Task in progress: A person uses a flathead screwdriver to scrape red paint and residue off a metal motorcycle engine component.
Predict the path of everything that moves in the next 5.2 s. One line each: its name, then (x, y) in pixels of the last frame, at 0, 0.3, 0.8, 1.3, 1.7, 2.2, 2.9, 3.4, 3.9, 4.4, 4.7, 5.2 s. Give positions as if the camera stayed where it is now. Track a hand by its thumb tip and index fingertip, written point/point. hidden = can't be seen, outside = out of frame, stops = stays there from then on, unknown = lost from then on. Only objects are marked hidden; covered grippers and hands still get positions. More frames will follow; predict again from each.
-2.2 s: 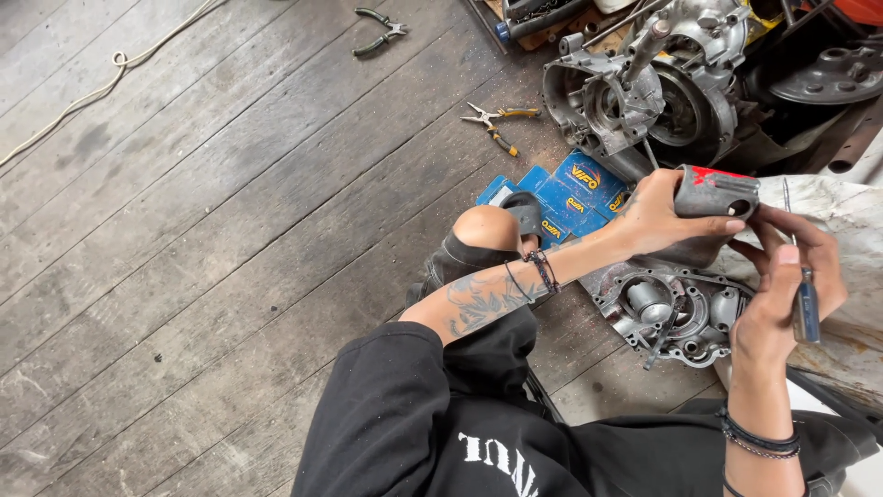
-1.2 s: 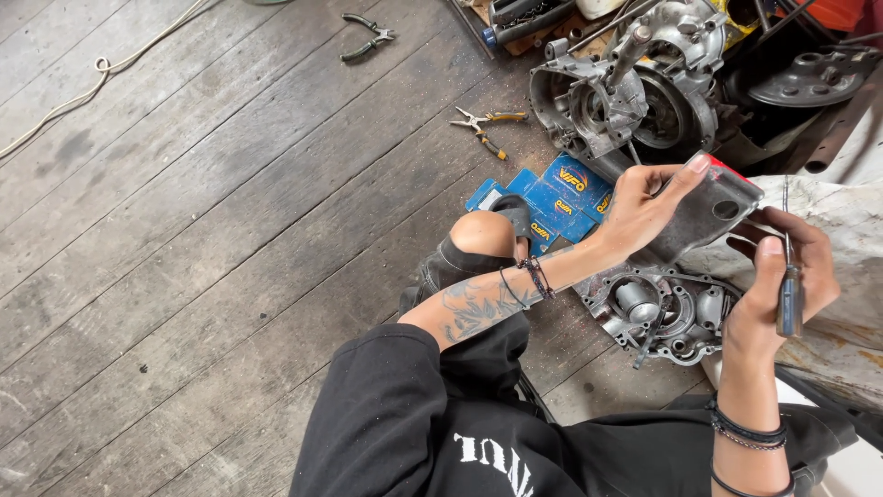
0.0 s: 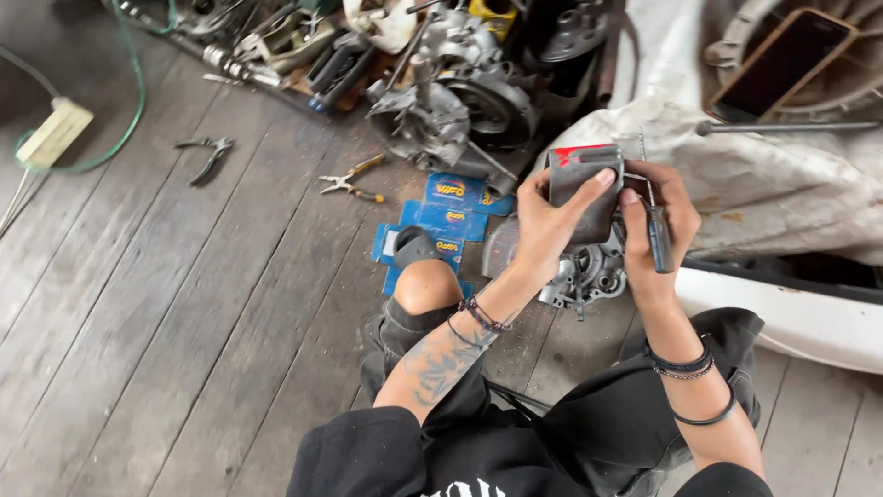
gray metal engine cover with red paint: (586, 193) (633, 215) (682, 230) (723, 251) (716, 244) (713, 240) (734, 240) (722, 268) (719, 280) (739, 284) (772, 302) (775, 300)
flathead screwdriver with blue handle: (653, 207) (699, 234) (783, 310) (788, 328) (788, 312) (801, 306) outside (795, 307) (804, 309) (809, 318) (837, 339) (843, 341)
left hand: (619, 176)/(598, 179) (628, 159)/(639, 181) (681, 196)/(672, 200) (716, 211)/(731, 195) (690, 207)/(717, 220) (726, 220)/(708, 233) (737, 218)/(695, 240) (718, 214)/(716, 243) (736, 198)/(727, 232) (749, 231)/(732, 243) (449, 277)/(446, 268) (422, 301)/(418, 300)
right hand: (634, 186)/(633, 167) (678, 210)/(684, 186) (760, 258)/(758, 234) (801, 294)/(749, 265) (806, 275)/(740, 253) (829, 271)/(747, 260) outside (731, 299)/(781, 258) (746, 304)/(773, 250) (722, 317)/(806, 248) (772, 336)/(833, 276) (775, 330)/(835, 270)

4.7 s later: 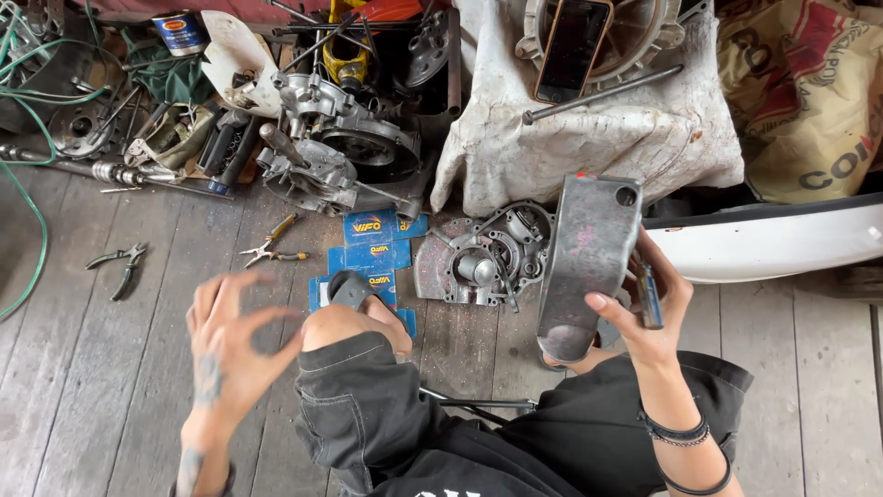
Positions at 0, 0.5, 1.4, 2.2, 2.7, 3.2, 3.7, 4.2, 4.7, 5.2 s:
gray metal engine cover with red paint: (589, 262) (585, 262) (578, 264) (537, 235) (514, 220) (514, 222) (509, 229) (505, 227) (512, 232) (513, 235)
flathead screwdriver with blue handle: (644, 280) (643, 282) (636, 285) (618, 298) (611, 288) (597, 250) (598, 251) (609, 280) (637, 278) (628, 278)
left hand: (305, 330)/(299, 323) (304, 356)/(301, 355) (379, 263)/(359, 212) (513, 189)/(514, 205) (467, 201)/(511, 238) (486, 197)/(474, 237) (482, 210)/(472, 237) (485, 195)/(461, 234) (494, 201)/(473, 240) (497, 201)/(472, 240)
right hand: (591, 294)/(632, 223) (585, 290)/(627, 219) (572, 300)/(622, 226) (545, 295)/(611, 207) (600, 279)/(592, 248) (559, 224)/(555, 215) (568, 239)/(548, 229) (573, 262)/(551, 251) (589, 254)/(590, 256) (583, 252)/(583, 253)

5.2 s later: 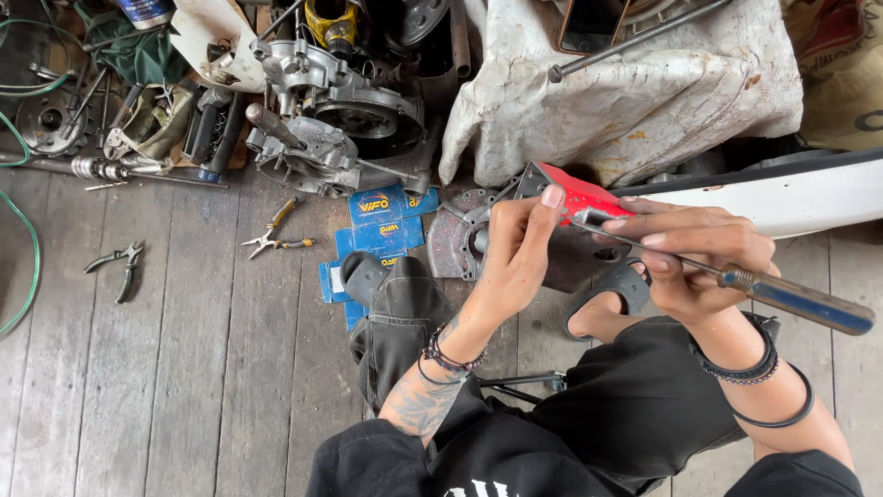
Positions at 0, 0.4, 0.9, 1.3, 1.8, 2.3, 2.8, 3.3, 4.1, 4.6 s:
gray metal engine cover with red paint: (573, 226) (574, 231) (583, 234) (580, 239) (571, 244) (575, 245) (578, 249) (581, 244) (589, 208) (588, 204)
flathead screwdriver with blue handle: (724, 275) (707, 268) (691, 247) (707, 281) (695, 285) (696, 289) (700, 290) (692, 295) (675, 317) (733, 295)
left hand: (554, 189)/(520, 234) (551, 196)/(523, 235) (569, 205)/(556, 231) (549, 200)/(559, 211) (556, 213)/(557, 222) (539, 228)/(550, 194) (548, 234)/(556, 203) (557, 213)/(562, 215) (570, 202)/(542, 237) (581, 212)/(554, 244)
right hand: (663, 244)/(659, 243) (639, 236)/(651, 239) (640, 205)/(650, 225) (655, 252)/(643, 249) (630, 251)/(636, 264) (632, 250)/(637, 259) (635, 252)/(640, 261) (626, 254)/(642, 267) (618, 299)/(633, 271) (662, 259)/(654, 271)

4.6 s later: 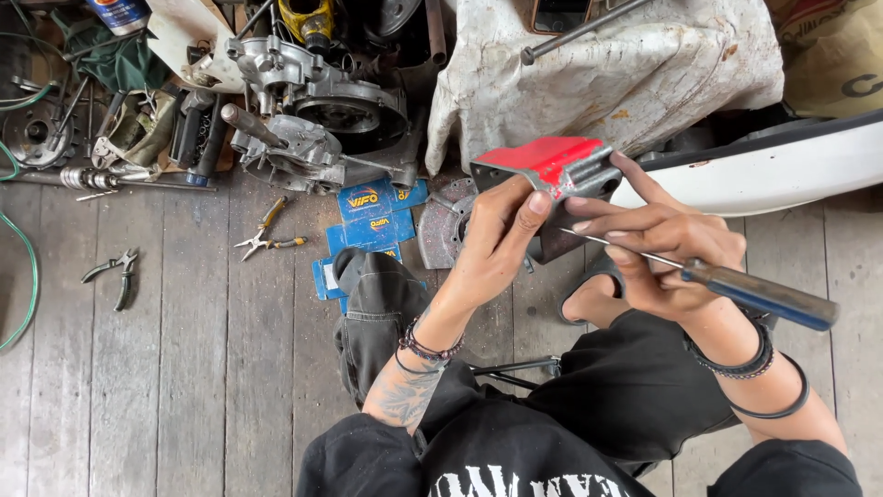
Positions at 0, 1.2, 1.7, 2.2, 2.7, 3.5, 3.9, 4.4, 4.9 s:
gray metal engine cover with red paint: (549, 186) (538, 178) (532, 203) (532, 207) (550, 191) (543, 196) stops
flathead screwdriver with blue handle: (693, 271) (683, 266) (678, 281) (671, 291) (687, 293) (689, 287) stops
left hand: (541, 195)/(521, 228) (538, 202)/(511, 232) (511, 203)/(503, 241) (506, 193)/(496, 236) (568, 219)/(587, 181) (591, 233)/(577, 191) (592, 233)/(574, 200) (589, 228)/(572, 203) (585, 230)/(574, 193)
right hand: (622, 238)/(617, 251) (620, 225)/(610, 205) (604, 253)/(579, 231) (595, 263)/(568, 237) (612, 243)/(599, 237) (609, 243)/(621, 245) (602, 236)/(621, 249) (603, 237)/(624, 247) (601, 234)/(616, 249)

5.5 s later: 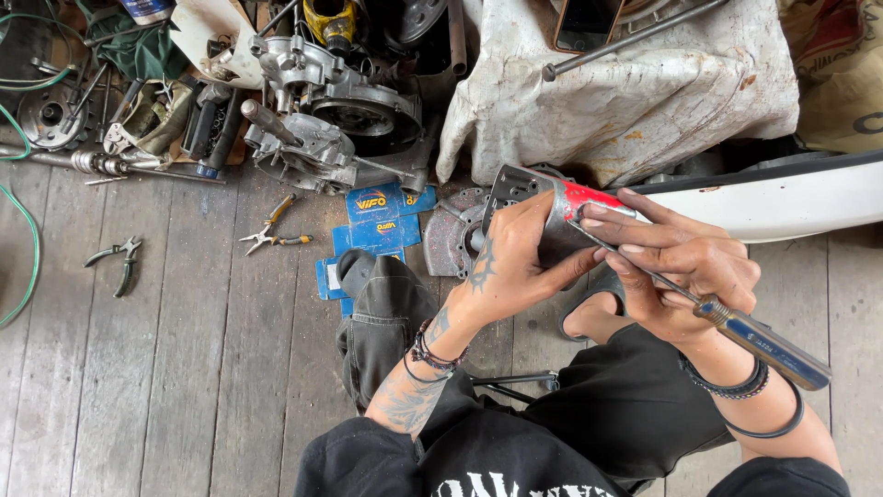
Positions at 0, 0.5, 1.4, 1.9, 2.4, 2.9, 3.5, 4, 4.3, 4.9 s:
gray metal engine cover with red paint: (557, 211) (559, 213) (554, 216) (526, 212) (474, 204) (464, 205) (429, 219) (398, 214) (407, 214) (449, 203)
flathead screwdriver with blue handle: (704, 304) (700, 308) (678, 283) (659, 299) (600, 289) (596, 283) (553, 279) (518, 247) (531, 251) (555, 284)
left hand: (604, 247)/(588, 214) (605, 249)/(595, 209) (603, 253)/(577, 228) (571, 233)/(555, 207) (516, 226)/(506, 208) (509, 225)/(504, 203) (468, 236)/(440, 238) (442, 223)/(422, 221) (446, 221)/(430, 222) (498, 214)/(478, 209)
right hand: (617, 255)/(639, 267) (615, 255)/(644, 269) (605, 225)/(625, 246) (584, 241)/(609, 254) (526, 242)/(542, 250) (509, 243)/(533, 252) (460, 252)/(475, 256) (438, 226)/(469, 228) (450, 228)/(484, 225) (478, 231)/(506, 240)

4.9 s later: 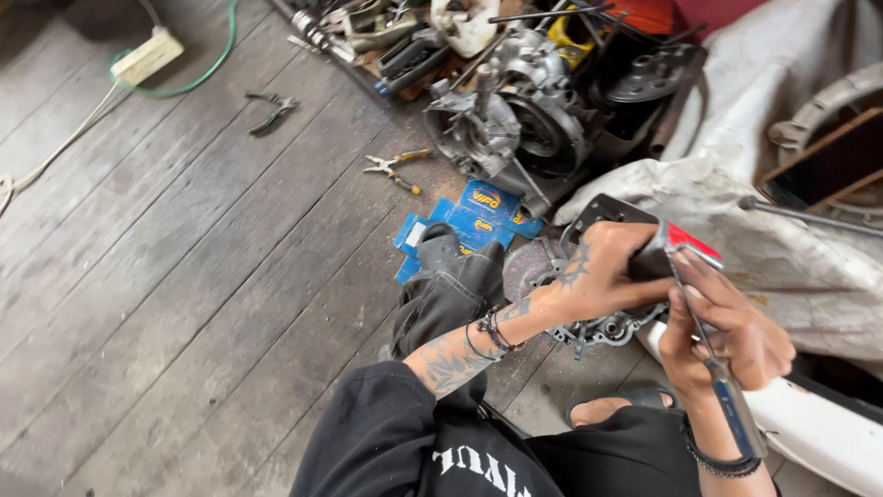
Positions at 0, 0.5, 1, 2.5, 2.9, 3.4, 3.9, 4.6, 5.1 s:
gray metal engine cover with red paint: (653, 248) (686, 265) (695, 266) (664, 272) (675, 274) stops
flathead screwdriver with blue handle: (715, 364) (751, 386) (760, 381) (748, 412) (759, 403) (758, 405) (766, 406) (756, 401) (757, 406)
left hand: (686, 283)/(659, 268) (716, 302)/(675, 285) (725, 301)/(687, 283) (709, 311)/(678, 292) (710, 314)/(704, 292) (710, 318)/(714, 291) (706, 318)/(702, 299) (700, 313)/(671, 297) (704, 319)/(693, 301)
right hand: (680, 284)/(686, 306) (701, 299)/(704, 316) (709, 301)/(717, 316) (697, 313)/(697, 337) (715, 316)/(726, 348) (708, 314)/(705, 331) (715, 320)/(725, 357) (711, 319)/(717, 345) (716, 323)/(725, 354)

